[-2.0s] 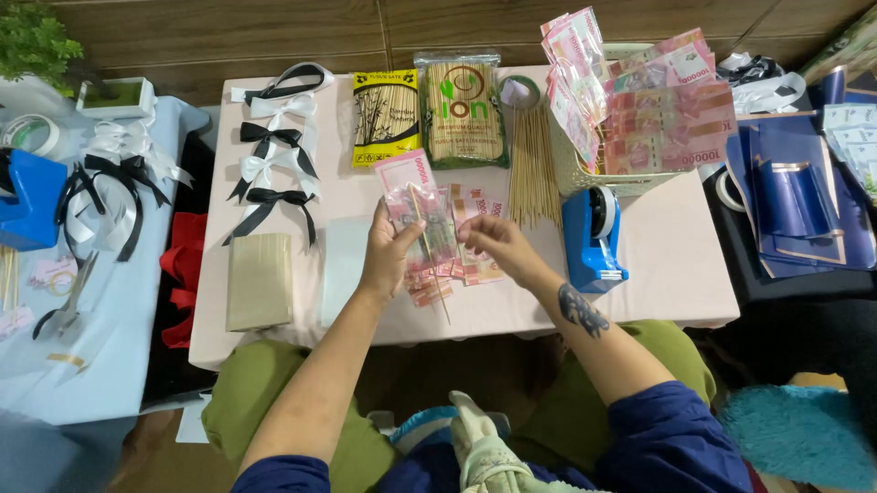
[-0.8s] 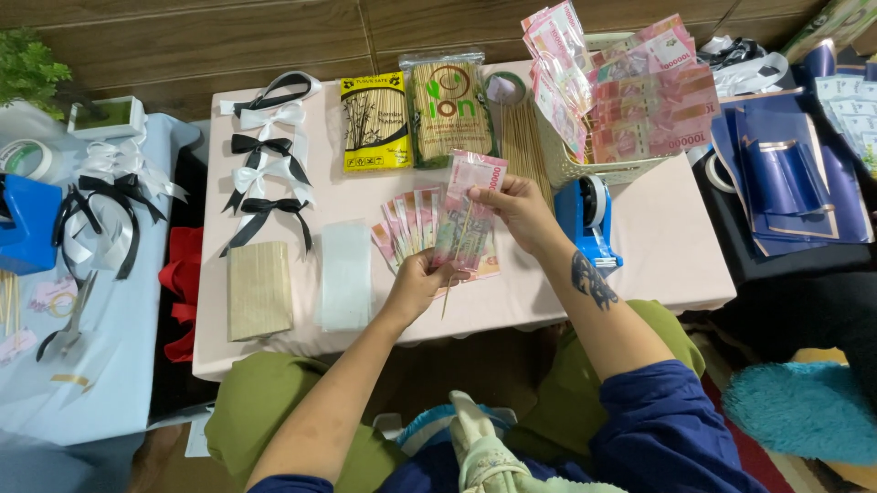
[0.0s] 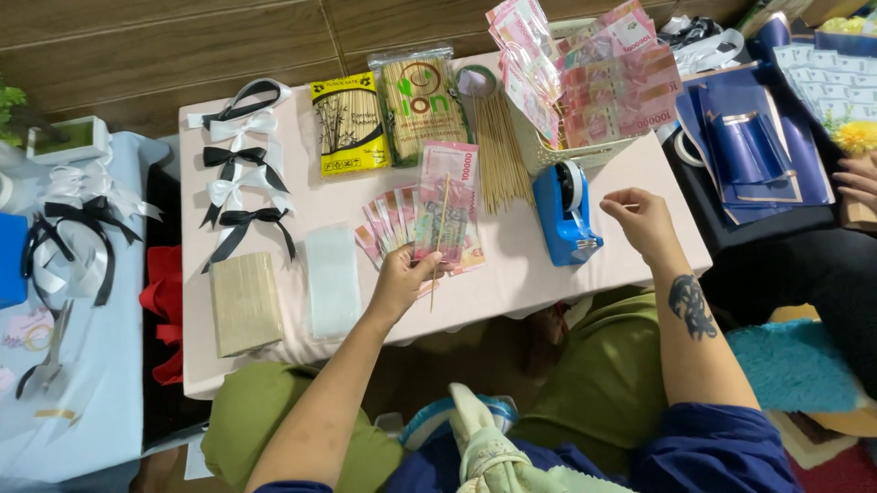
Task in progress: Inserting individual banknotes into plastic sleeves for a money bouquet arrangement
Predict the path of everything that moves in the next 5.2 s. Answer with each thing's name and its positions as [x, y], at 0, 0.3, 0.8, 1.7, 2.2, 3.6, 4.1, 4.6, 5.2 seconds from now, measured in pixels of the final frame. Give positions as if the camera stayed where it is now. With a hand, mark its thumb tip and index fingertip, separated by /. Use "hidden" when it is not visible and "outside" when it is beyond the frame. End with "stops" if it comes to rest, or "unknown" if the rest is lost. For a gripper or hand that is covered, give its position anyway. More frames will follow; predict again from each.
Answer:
right hand: [599, 205]/[605, 199] [592, 237]/[589, 232] [593, 242]/[594, 243] [533, 232]/[528, 227] [457, 178]/[454, 176] [473, 157]/[464, 186] [454, 158]/[440, 150] [438, 187]/[448, 159] [455, 168]/[465, 150]

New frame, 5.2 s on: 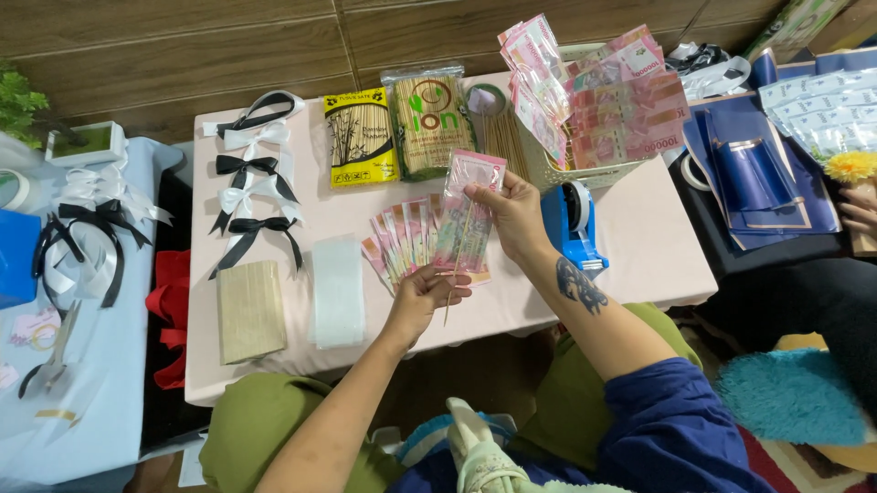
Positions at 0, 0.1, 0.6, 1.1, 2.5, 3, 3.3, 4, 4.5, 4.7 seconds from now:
pink banknote in a clear sleeve on a bamboo skewer: [467, 212] [470, 213] [475, 215] [469, 208] [466, 205] [452, 194] [445, 186] [438, 181] [429, 181] [429, 182]
left hand: [455, 278]/[458, 269] [456, 280]/[457, 273] [459, 281]/[458, 273] [454, 276]/[454, 266] [452, 273]/[453, 261] [439, 263]/[441, 248] [433, 258]/[433, 237] [431, 260]/[431, 234] [425, 255]/[425, 238] [426, 255]/[423, 235]
right hand: [463, 188]/[474, 171] [469, 186]/[477, 169] [517, 173]/[507, 160] [612, 251]/[613, 247] [596, 276]/[598, 280] [496, 255]/[499, 252] [438, 247]/[443, 243] [432, 240]/[441, 241] [430, 221]/[432, 212] [415, 240]/[414, 230]

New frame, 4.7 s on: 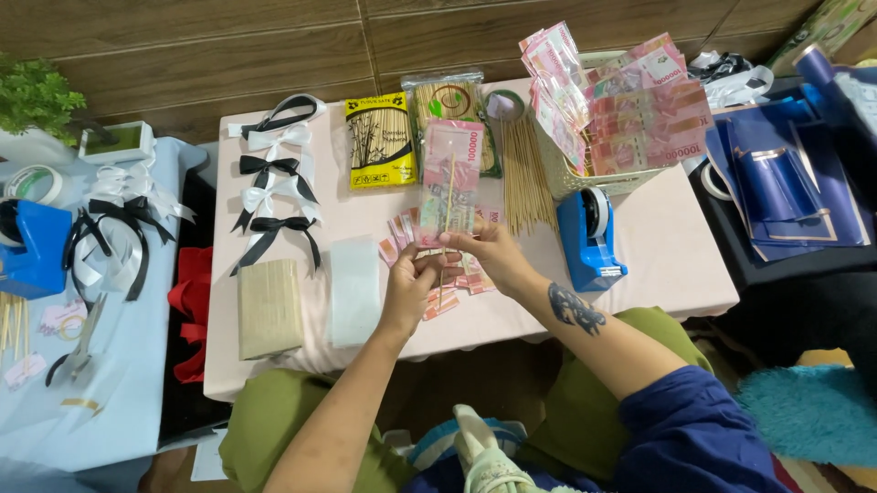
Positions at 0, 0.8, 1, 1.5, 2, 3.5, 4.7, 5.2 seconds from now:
pink banknote in a clear sleeve on a bamboo skewer: [449, 185] [457, 174] [447, 190] [405, 248] [401, 246] [382, 251] [447, 236] [461, 230]
left hand: [444, 258]/[442, 238] [456, 269]/[458, 262] [452, 261]/[443, 241] [395, 231]/[393, 223] [374, 233]/[377, 224] [325, 228]/[325, 211] [447, 272]/[446, 265] [455, 274]/[455, 269]
right hand: [435, 242]/[433, 232] [461, 222]/[461, 207] [457, 234]/[456, 223] [442, 281]/[443, 277] [446, 277]/[447, 277] [458, 277]/[453, 275] [459, 246]/[459, 238] [470, 232]/[473, 232]

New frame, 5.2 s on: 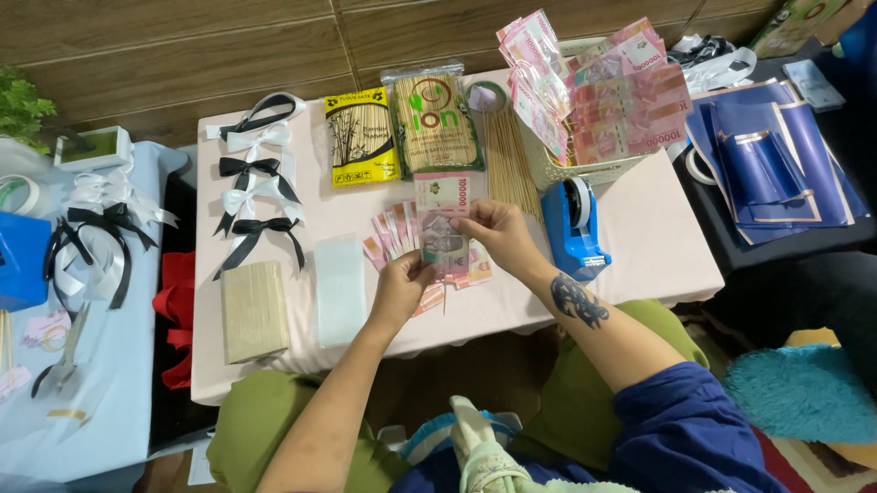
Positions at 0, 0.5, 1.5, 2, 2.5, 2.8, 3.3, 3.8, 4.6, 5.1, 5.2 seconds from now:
pink banknote in a clear sleeve on a bamboo skewer: [444, 223] [453, 232] [670, 101] [651, 109] [625, 139] stops
left hand: [440, 268]/[440, 263] [444, 275]/[446, 272] [410, 255]/[419, 247] [407, 255]/[416, 248] [406, 254]/[415, 247] [403, 252]/[410, 245] [402, 253]/[410, 246] [399, 250]/[407, 242] [372, 238]/[380, 231] [304, 230]/[314, 221] [302, 242]/[306, 233]
right hand: [452, 225]/[455, 226] [444, 226]/[455, 224] [676, 98]/[686, 86] [658, 105]/[667, 102] [660, 118]/[691, 151] [653, 124]/[665, 131] [669, 110]/[701, 84] [669, 112]/[671, 115] [673, 128]/[684, 110] [666, 122]/[705, 106] [668, 124]/[706, 107]

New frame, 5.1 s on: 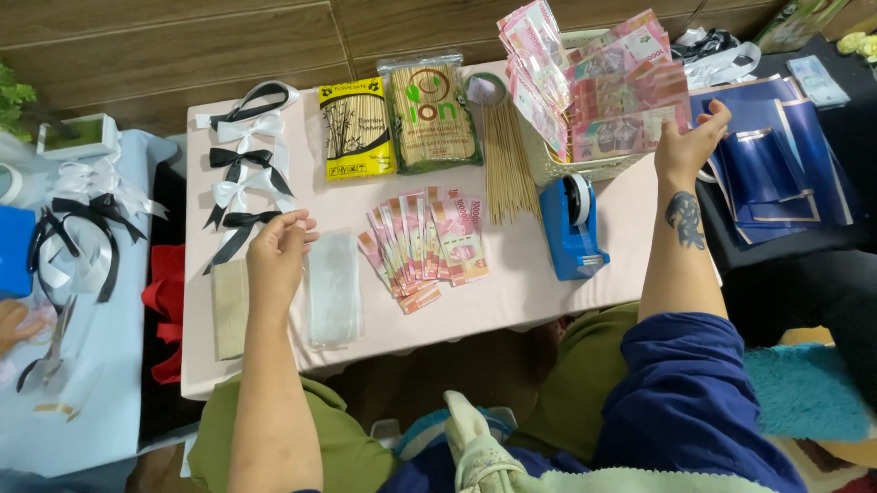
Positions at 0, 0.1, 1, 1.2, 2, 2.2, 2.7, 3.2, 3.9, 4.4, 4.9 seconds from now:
clear plastic sleeve: hidden hidden [336, 283] [335, 283] [332, 285] [360, 256] [380, 239] [387, 237] [450, 221] [429, 217] [411, 233]
clear plastic sleeve: hidden hidden hidden hidden hidden hidden hidden [347, 223] [330, 285] [323, 290] [323, 290]
left hand: [299, 225]/[309, 216] [297, 237]/[302, 227] [302, 268]/[291, 261] [300, 268]/[304, 263] [317, 255]/[323, 260] [316, 228]/[315, 232] [330, 224]/[328, 223] [354, 238]/[343, 231] [324, 252]/[325, 254] [382, 245]/[367, 230] [388, 223]/[388, 224]
right hand: [671, 118]/[711, 102] [672, 120]/[712, 104] [652, 128]/[692, 108] [651, 121]/[698, 105] [654, 122]/[703, 105] [646, 110]/[693, 83] [427, 239]/[424, 217] [418, 247]/[415, 225] [467, 203]/[471, 200] [453, 216]/[454, 211] [435, 240]/[437, 228]

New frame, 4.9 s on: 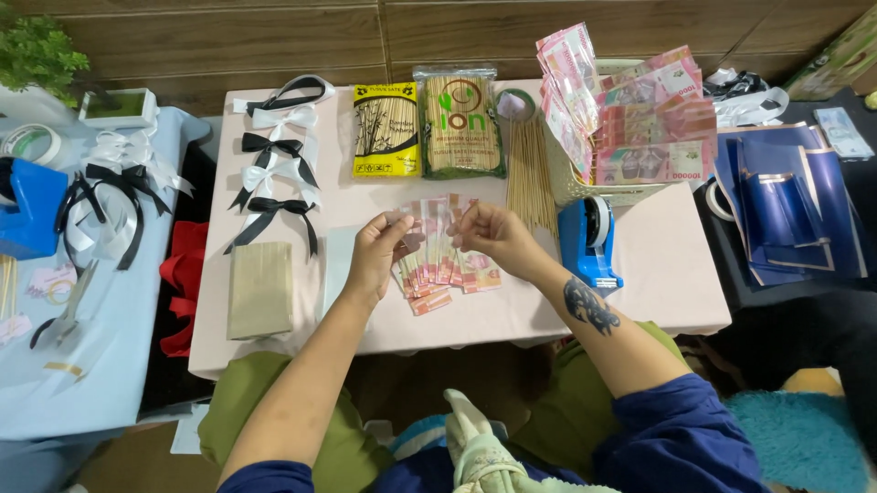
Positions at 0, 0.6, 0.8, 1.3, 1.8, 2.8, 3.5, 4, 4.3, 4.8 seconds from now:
clear plastic sleeve: [432, 231] [433, 225] [433, 225] [437, 237] [443, 228] [442, 249] [439, 229] [421, 219] [431, 223] [419, 247]
left hand: [410, 219]/[411, 221] [413, 221]/[416, 220] [405, 214]/[413, 220] [418, 224]/[355, 178] [428, 244]/[424, 241] [423, 268]/[423, 263] [407, 251]/[408, 243] [368, 194]/[375, 187] [404, 215]/[412, 202] [384, 206]/[389, 200]
right hand: [455, 241]/[458, 229] [455, 236]/[451, 220] [456, 239]/[452, 226] [467, 232]/[466, 227] [482, 211]/[481, 209] [472, 229]/[469, 233] [480, 212]/[480, 188] [473, 212]/[473, 201] [458, 221]/[459, 212] [472, 223]/[475, 225]

